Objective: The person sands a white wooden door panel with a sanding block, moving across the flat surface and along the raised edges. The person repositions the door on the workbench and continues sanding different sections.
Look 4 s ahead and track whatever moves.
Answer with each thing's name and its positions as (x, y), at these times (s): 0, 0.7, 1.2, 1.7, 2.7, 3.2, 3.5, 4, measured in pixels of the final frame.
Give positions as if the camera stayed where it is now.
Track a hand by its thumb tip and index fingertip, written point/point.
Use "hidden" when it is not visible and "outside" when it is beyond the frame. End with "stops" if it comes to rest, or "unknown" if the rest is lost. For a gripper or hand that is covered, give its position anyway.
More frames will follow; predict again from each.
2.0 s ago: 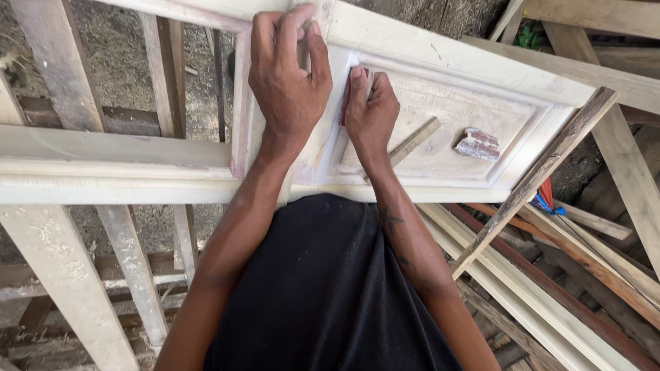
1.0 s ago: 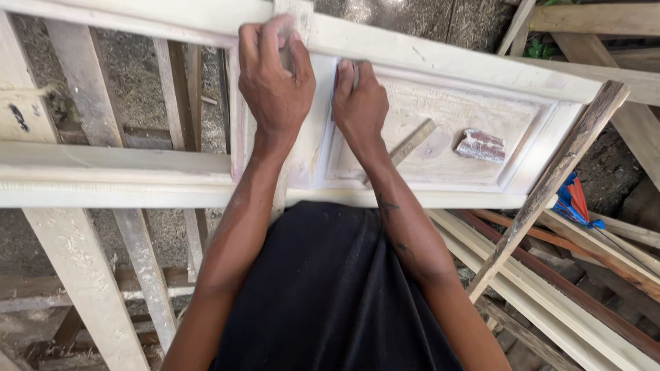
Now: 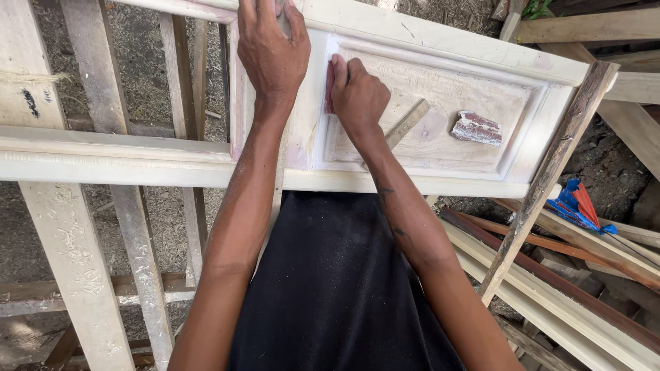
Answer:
folded red sandpaper: (330, 87) (329, 95) (326, 109) (324, 120) (328, 95) (335, 65) (366, 76) (349, 42)
left hand: (290, 5)/outside (290, 9)/(281, 10) (293, 6)/(282, 12) (293, 6)/(280, 10) (288, 13)/(282, 13) (292, 16)/(285, 6) (342, 62)/(332, 24) (350, 67)/(340, 54)
right hand: (337, 57)/(345, 79) (336, 69)/(343, 90) (332, 88)/(339, 107) (330, 92)/(338, 108) (336, 61)/(342, 84) (342, 40)/(350, 60) (370, 57)/(381, 73) (345, 41)/(348, 34)

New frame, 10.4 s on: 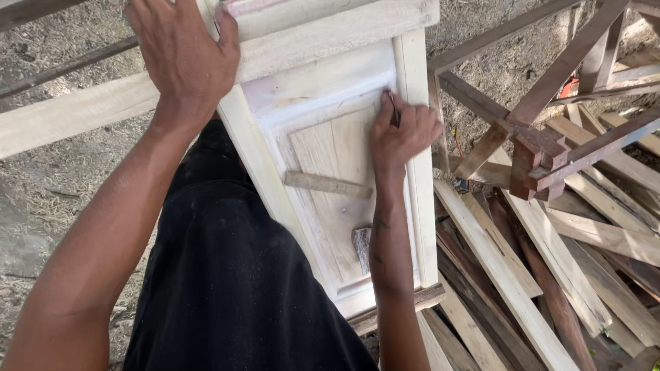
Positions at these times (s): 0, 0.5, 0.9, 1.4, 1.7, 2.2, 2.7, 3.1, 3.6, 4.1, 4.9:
folded red sandpaper: (393, 106) (398, 95) (399, 116) (401, 119) (403, 123) (403, 137) (402, 140) (392, 105) (391, 92) (396, 93) (400, 163)
right hand: (389, 94)/(395, 104) (392, 91)/(402, 97) (393, 108)/(401, 114) (395, 98)/(402, 102) (403, 115)/(408, 119) (404, 132)/(406, 142) (401, 133)/(405, 142) (392, 100)/(395, 107) (391, 83)/(394, 96) (396, 85)/(402, 98) (400, 159)/(405, 170)

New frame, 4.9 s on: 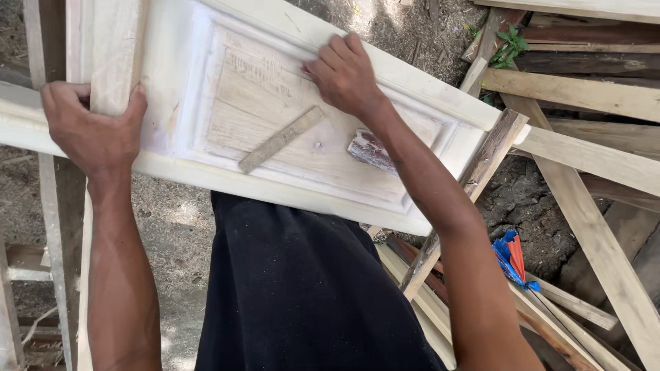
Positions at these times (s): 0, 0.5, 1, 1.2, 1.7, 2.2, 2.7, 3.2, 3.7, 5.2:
folded red sandpaper: (307, 70) (273, 62) (408, 113) (341, 89) (382, 103) (399, 110) (407, 113) (416, 115) (423, 135) (403, 114)
left hand: (135, 106)/(97, 105) (128, 108)/(93, 106) (125, 114)/(95, 113) (124, 110)/(95, 110) (130, 106)/(95, 105) (129, 107)/(93, 105) (129, 104)/(97, 102) (130, 104)/(95, 105) (337, 131)/(333, 98) (398, 118)/(402, 104)
right hand: (305, 67)/(318, 70) (268, 55)/(278, 60) (408, 110)/(420, 119) (340, 90)/(353, 92) (378, 97)/(391, 108) (396, 106)/(405, 113) (298, 64)/(303, 69) (416, 115)/(423, 121) (437, 132)/(431, 134) (416, 116)/(405, 124)

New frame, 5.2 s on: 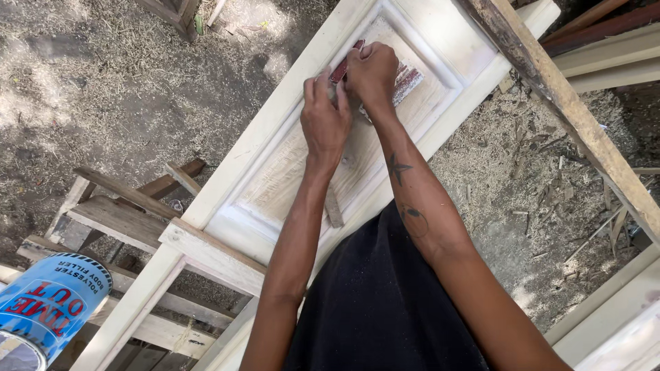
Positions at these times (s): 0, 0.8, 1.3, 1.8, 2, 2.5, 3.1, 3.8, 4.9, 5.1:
folded red sandpaper: (345, 63) (324, 155) (318, 196) (309, 208) (312, 212) (319, 202) (290, 202) (311, 171) (326, 160) (323, 155)
flat wooden stick: (329, 193) (329, 193) (329, 193) (329, 193) (329, 193) (329, 193) (327, 181) (327, 186) (341, 178) (339, 174)
left hand: (341, 84)/(331, 73) (331, 169)/(317, 141) (328, 195)/(327, 181) (312, 207)/(313, 198) (308, 205)/(318, 197) (320, 203)/(332, 194) (286, 203)/(286, 193) (302, 179)/(308, 160) (328, 164)/(335, 149) (322, 158)/(331, 146)
right hand: (354, 48)/(357, 63) (323, 150)/(337, 158) (320, 188)/(323, 194) (315, 203)/(317, 203) (319, 206)/(321, 209) (327, 196)/(331, 200) (326, 206)/(339, 188) (337, 217)/(339, 183) (342, 191)/(329, 174) (341, 185)/(331, 179)

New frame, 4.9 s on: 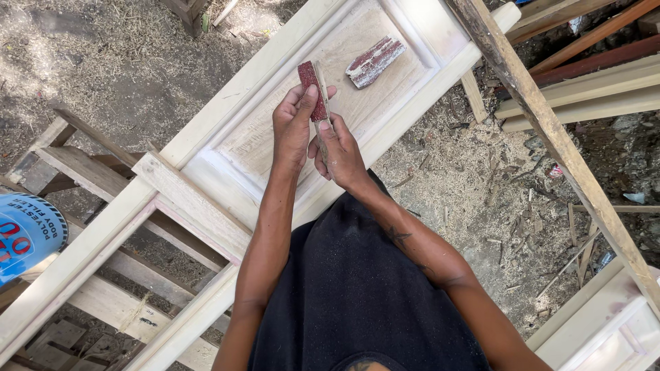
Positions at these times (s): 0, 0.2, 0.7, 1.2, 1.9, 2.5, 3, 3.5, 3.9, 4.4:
folded red sandpaper: (311, 91) (309, 86) (321, 69) outside outside outside outside outside outside (340, 58)
flat wooden stick: (324, 120) (322, 115) (328, 99) (371, 7) (361, 7) (362, 12) (373, 5) (379, 7) (370, 1) (346, 89)
left hand: (313, 89)/(321, 84) (308, 84)/(317, 82) (322, 70)/(330, 76) (238, 54)/(235, 56) (239, 52)/(241, 62) (240, 54)/(243, 66) (236, 46)/(238, 60) (241, 53)/(242, 67) (239, 47)/(240, 61) (241, 61)/(241, 72)
right hand: (323, 121)/(313, 113) (323, 115)/(314, 118) (324, 86)/(318, 100) outside outside outside outside outside/(383, 17) outside (338, 71)/(359, 44)

